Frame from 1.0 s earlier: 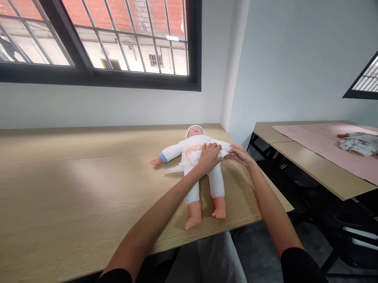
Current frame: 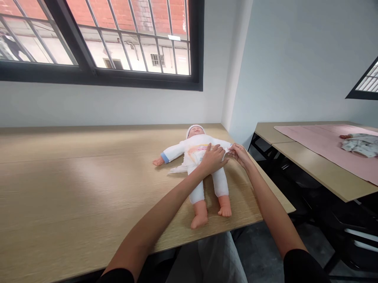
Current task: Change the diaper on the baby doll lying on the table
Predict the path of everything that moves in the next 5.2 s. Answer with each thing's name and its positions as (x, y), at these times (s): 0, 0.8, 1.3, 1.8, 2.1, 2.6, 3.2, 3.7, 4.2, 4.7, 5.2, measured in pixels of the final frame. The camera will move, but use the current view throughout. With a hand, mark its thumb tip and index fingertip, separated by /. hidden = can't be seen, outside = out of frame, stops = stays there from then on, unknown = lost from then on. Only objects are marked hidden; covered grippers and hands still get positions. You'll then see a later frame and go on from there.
right hand: (229, 146)/(232, 150) (229, 147)/(233, 149) (228, 148)/(233, 150) (226, 145)/(230, 148) (221, 146)/(222, 149) (220, 144)/(214, 150) (229, 139)/(222, 146) stops

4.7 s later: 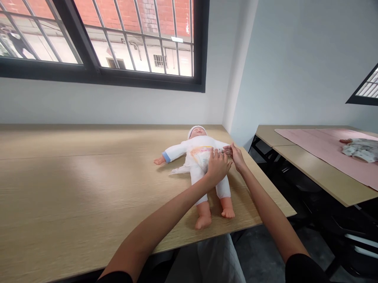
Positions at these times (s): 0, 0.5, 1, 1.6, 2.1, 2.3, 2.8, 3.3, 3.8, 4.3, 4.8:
left hand: (231, 162)/(225, 154) (231, 162)/(227, 156) (183, 174)/(182, 166) (189, 158)/(189, 155) (182, 158)/(188, 147) (178, 157)/(186, 142) (190, 151)/(191, 127) (199, 155)/(201, 139) (203, 151)/(199, 151) (197, 157)/(197, 152) (197, 156)/(198, 150)
right hand: (231, 141)/(224, 149) (231, 142)/(224, 150) (227, 146)/(222, 155) (227, 147)/(223, 156) (185, 157)/(185, 154) (183, 159)/(185, 158) (193, 156)/(195, 149) (193, 158)/(196, 150) (202, 150)/(202, 148) (202, 150)/(202, 149) (221, 147)/(221, 150)

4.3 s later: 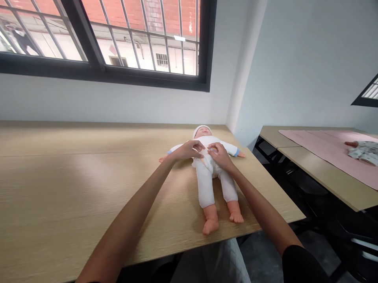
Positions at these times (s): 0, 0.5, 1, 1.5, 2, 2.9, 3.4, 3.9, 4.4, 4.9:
right hand: (209, 150)/(208, 149) (227, 148)/(227, 150) (238, 150)/(237, 149) (243, 153)/(239, 152) (243, 148)/(243, 150) unknown

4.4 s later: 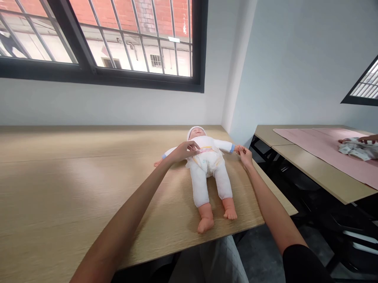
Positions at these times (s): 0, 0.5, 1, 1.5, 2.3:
right hand: (240, 146)/(237, 148) (241, 147)/(238, 150) (241, 147)/(241, 146) (225, 148)/(222, 148) (225, 149)/(222, 148)

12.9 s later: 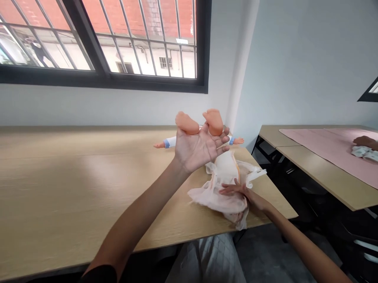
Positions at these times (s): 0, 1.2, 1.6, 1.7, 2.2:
baby doll in white outfit: (202, 145) (191, 140) (188, 144) (189, 144) (200, 150)
white diaper with orange print: (224, 189) (204, 183) (203, 179) (203, 178) (202, 174)
left hand: (194, 117)/(215, 118) (180, 107)/(206, 110) (185, 113)/(210, 117) (186, 114)/(212, 118) (193, 177)/(214, 181)
right hand: (240, 184)/(223, 194) (189, 160)/(191, 152) unknown

